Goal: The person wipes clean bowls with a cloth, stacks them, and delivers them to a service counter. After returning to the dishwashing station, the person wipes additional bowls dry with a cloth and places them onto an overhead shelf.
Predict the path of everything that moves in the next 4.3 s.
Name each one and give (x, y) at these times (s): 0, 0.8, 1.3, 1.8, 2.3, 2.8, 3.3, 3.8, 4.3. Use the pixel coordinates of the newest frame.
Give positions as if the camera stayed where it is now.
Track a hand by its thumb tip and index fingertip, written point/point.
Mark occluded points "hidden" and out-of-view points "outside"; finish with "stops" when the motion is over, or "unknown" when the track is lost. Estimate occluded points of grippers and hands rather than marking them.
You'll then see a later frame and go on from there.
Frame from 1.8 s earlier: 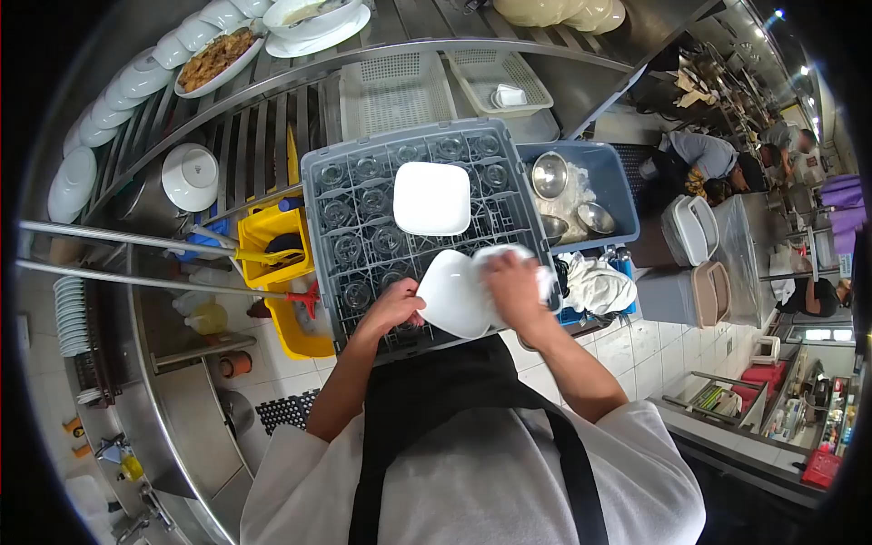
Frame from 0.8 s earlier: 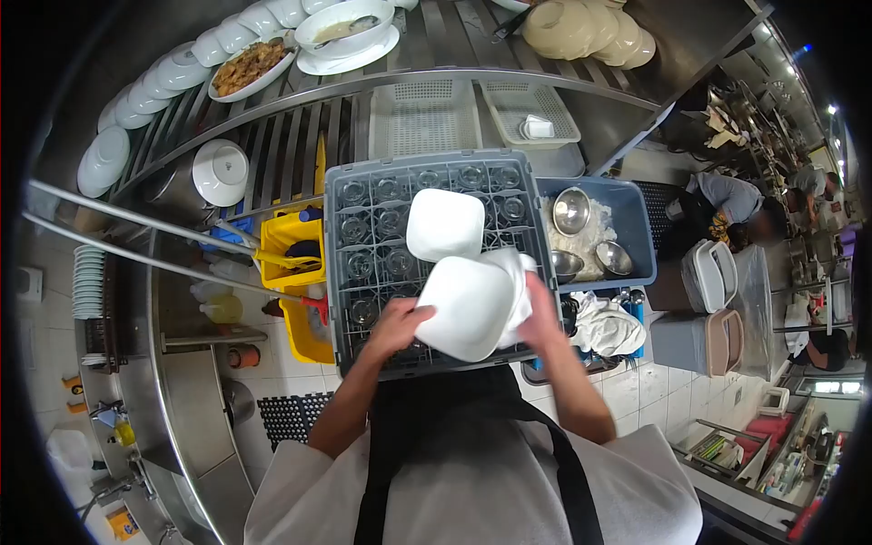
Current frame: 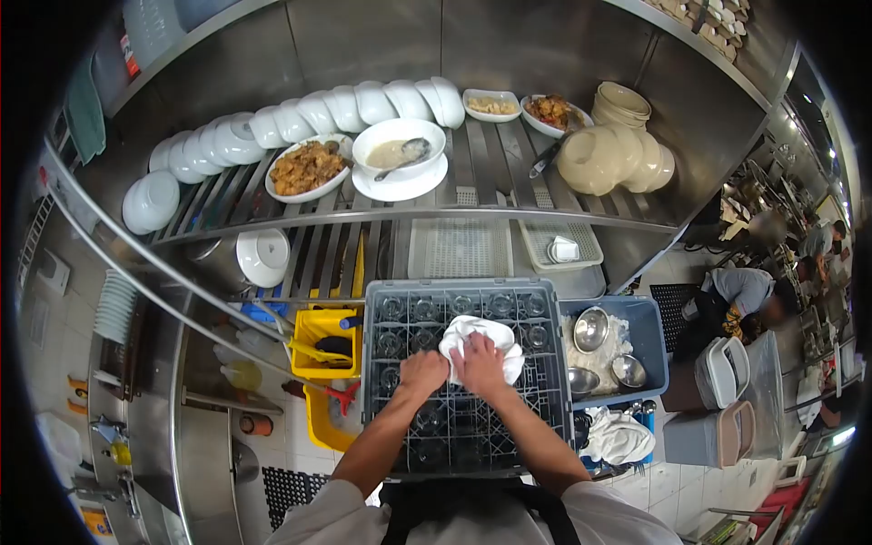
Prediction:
white cloth: (482, 346) (534, 379) (532, 380) (536, 381) (588, 397) (557, 374) (470, 446) (428, 430) (458, 475)
white square bowl: (444, 102) (446, 102) (460, 105) (502, 154) (493, 180) (525, 408) (433, 442) (419, 459) (474, 425)
white square bowl: hidden hidden hidden (514, 177) (500, 210) (545, 444) hidden hidden hidden
left hand: (448, 349)/(430, 359) (468, 96)/(433, 94) (483, 117)/(452, 112) (502, 187)/(505, 171) (483, 182)/(459, 206) (499, 414)/(496, 425) (413, 453)/(412, 455) (390, 453)/(386, 456) (445, 430)/(440, 437)
right hand: (463, 351)/(466, 334) (524, 401)/(536, 372) (525, 399)/(537, 371) (528, 402)/(540, 375) (613, 388)/(596, 378) (547, 410)/(526, 398) (477, 441)/(477, 429) (438, 447)/(425, 420) (495, 418)/(472, 415)

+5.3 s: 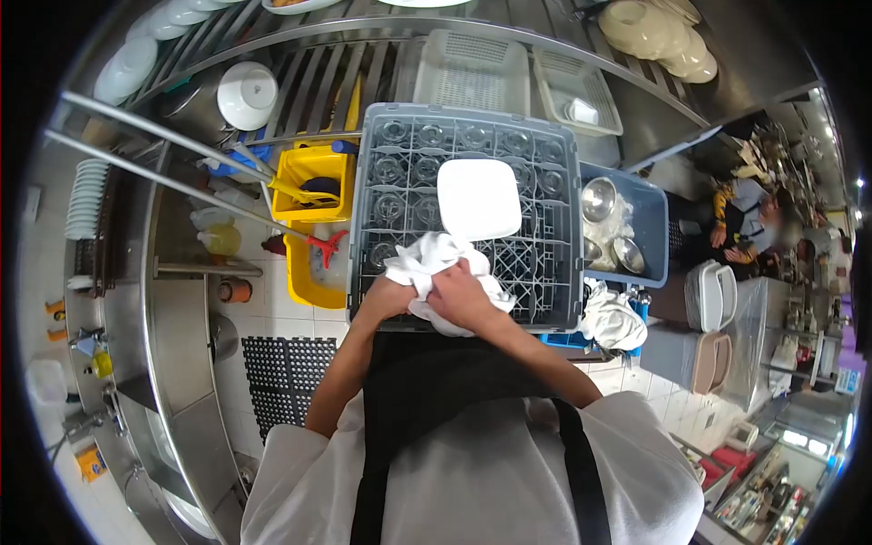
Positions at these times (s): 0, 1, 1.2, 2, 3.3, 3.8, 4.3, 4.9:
white cloth: (443, 272) (560, 238) (490, 212) (533, 263) (545, 264) (547, 255) (543, 258) (553, 281)
white square bowl: hidden (483, 220) (497, 182) (489, 158) (502, 136) stops
white square bowl: hidden hidden hidden outside outside outside outside (443, 213)
left hand: (420, 284)/(423, 273) (460, 227)/(457, 229) (455, 207)/(446, 211) (464, 164)/(449, 161) outside outside outside (462, 240)/(455, 218)
right hand: (434, 291)/(436, 273) (570, 221)/(549, 215) (510, 199)/(497, 202) (521, 168)/(518, 164) (535, 284)/(552, 250) (538, 277)/(554, 247) (534, 283)/(552, 249) (563, 295)/(562, 282)

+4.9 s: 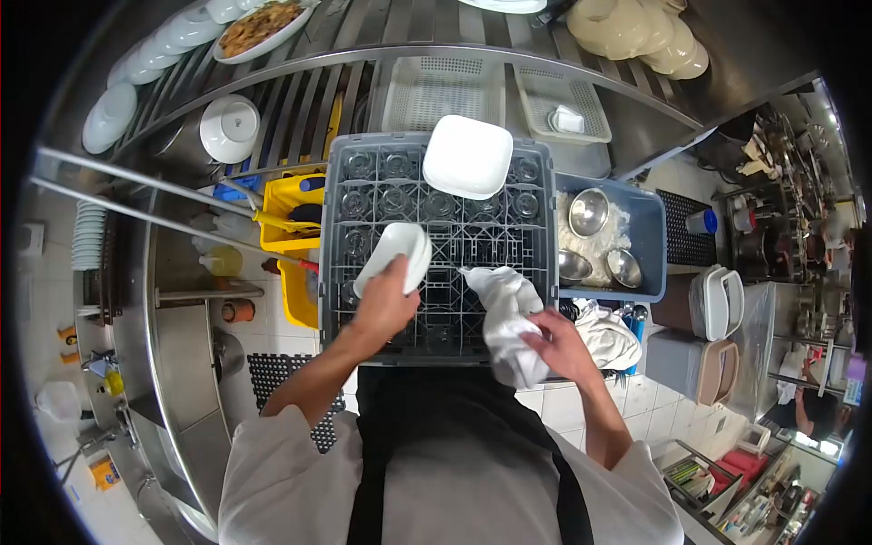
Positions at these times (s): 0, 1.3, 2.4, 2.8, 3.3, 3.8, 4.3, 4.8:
white cloth: (511, 323) (388, 286) (498, 329) (401, 276) (454, 253) (453, 333) (490, 127) (510, 228)
white square bowl: (391, 260) (415, 286) (471, 154) (468, 154) (468, 154) (468, 154) hidden hidden
white square bowl: (418, 260) hidden (416, 292) (396, 300) (416, 300) (480, 274) (459, 153) (469, 149)
left hand: (412, 286)/(404, 264) (360, 280)/(356, 283) (430, 176)/(410, 178) (379, 275)/(379, 264) (393, 293)/(396, 285) (441, 256)/(433, 259) (427, 143)/(418, 147) outside
right hand: (524, 335)/(523, 321) (396, 285)/(393, 260) (507, 329)/(501, 290) (398, 295)/(393, 264) (444, 289)/(448, 257) (512, 276)/(484, 265) (473, 149)/(484, 127) (515, 236)/(515, 217)

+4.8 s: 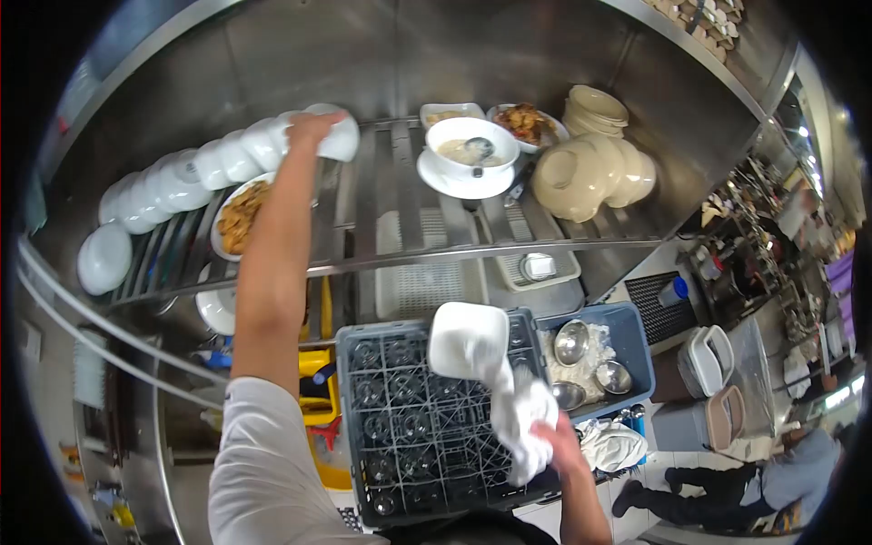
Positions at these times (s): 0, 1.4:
white cloth: (523, 420) (515, 479)
white square bowl: (331, 132) (383, 236)
left hand: (341, 112)/(304, 118) (361, 272)/(363, 266)
right hand: (527, 423)/(523, 404) (527, 478)/(518, 462)

